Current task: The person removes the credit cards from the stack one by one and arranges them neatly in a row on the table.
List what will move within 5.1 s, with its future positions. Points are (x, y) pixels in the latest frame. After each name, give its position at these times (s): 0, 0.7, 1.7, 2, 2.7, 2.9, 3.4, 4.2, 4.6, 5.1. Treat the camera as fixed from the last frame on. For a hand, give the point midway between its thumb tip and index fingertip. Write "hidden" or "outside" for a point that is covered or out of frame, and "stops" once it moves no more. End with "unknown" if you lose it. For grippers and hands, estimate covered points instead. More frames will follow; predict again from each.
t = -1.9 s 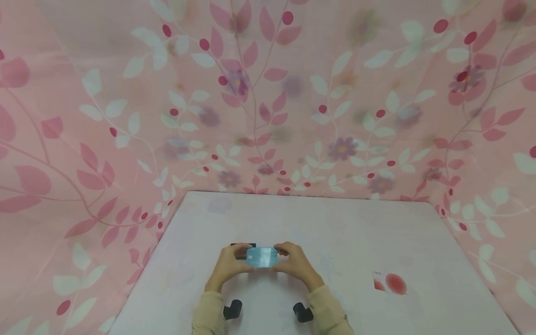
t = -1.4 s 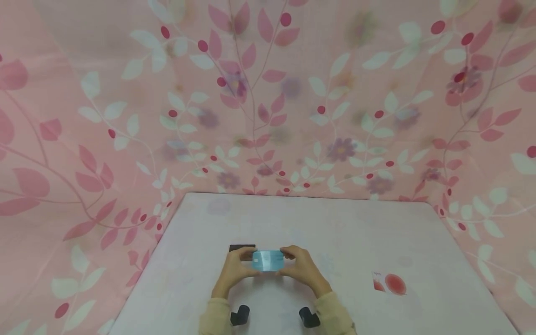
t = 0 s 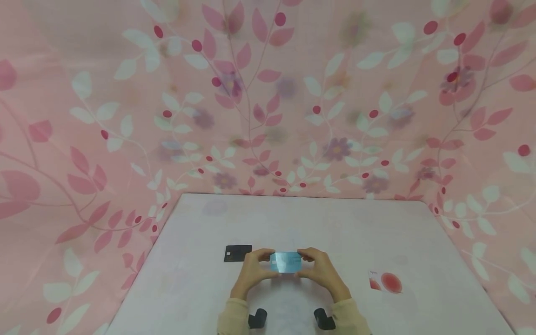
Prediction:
light blue VIP card: (286, 262) (296, 263) (308, 266) (312, 268) (321, 269) (325, 268) (334, 268) (342, 266) (346, 267) (348, 269)
left hand: (276, 264) (286, 265) (299, 268) (303, 270) (313, 271) (317, 270) (326, 270) (334, 268) (338, 269) (340, 270)
right hand: (295, 265) (304, 265) (317, 269) (321, 270) (330, 271) (335, 271) (343, 271) (352, 271) (356, 271) (357, 273)

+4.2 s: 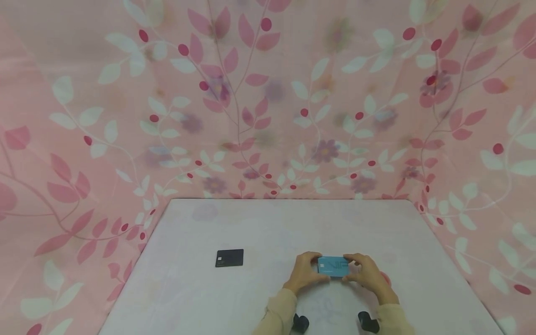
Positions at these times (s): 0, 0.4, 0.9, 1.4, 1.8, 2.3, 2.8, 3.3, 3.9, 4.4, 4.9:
light blue VIP card: (333, 266) (337, 267) (339, 268) (340, 268) (341, 269) (342, 270) stops
left hand: (325, 268) (329, 269) (331, 270) (333, 271) (333, 272) stops
right hand: (343, 270) (346, 270) (348, 272) (349, 273) (350, 273) (352, 275) (354, 276) stops

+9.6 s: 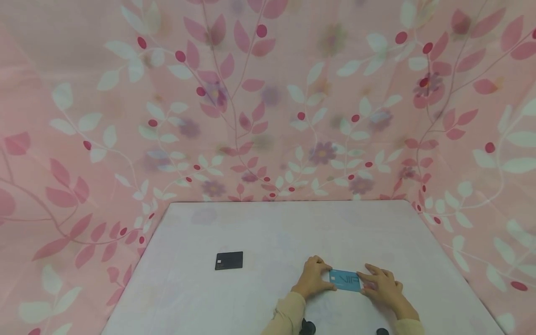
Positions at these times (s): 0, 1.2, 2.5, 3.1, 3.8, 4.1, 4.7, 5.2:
left hand: (334, 281) (335, 283) (324, 276) (311, 274) (289, 270) (283, 270) (272, 269) (258, 267)
right hand: (359, 286) (359, 286) (361, 282) (345, 279) (331, 280) (322, 278) (303, 277) unknown

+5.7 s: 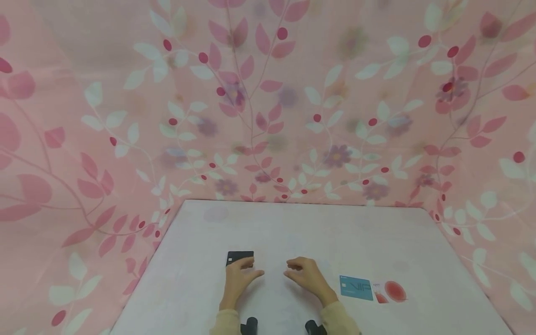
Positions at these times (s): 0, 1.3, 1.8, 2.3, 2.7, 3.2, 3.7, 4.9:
left hand: (257, 266) (230, 259) (225, 258) (227, 258) (228, 262) stops
right hand: (284, 269) (263, 254) (253, 250) (247, 252) (246, 258) stops

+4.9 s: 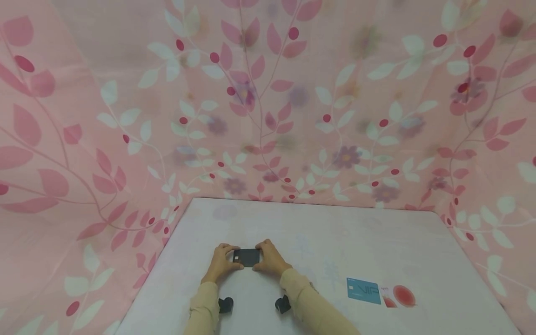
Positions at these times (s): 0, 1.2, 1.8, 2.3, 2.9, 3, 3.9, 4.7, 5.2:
black chip card: (246, 258) (246, 257) (246, 256) (251, 257) (258, 260) (260, 261) (270, 263) (275, 262) (278, 261)
left hand: (239, 260) (238, 259) (237, 259) (240, 261) (246, 264) (248, 265) (257, 267) (262, 265) (266, 265)
right hand: (252, 260) (251, 259) (252, 258) (258, 259) (266, 263) (267, 263) (277, 265) (283, 264) (286, 264)

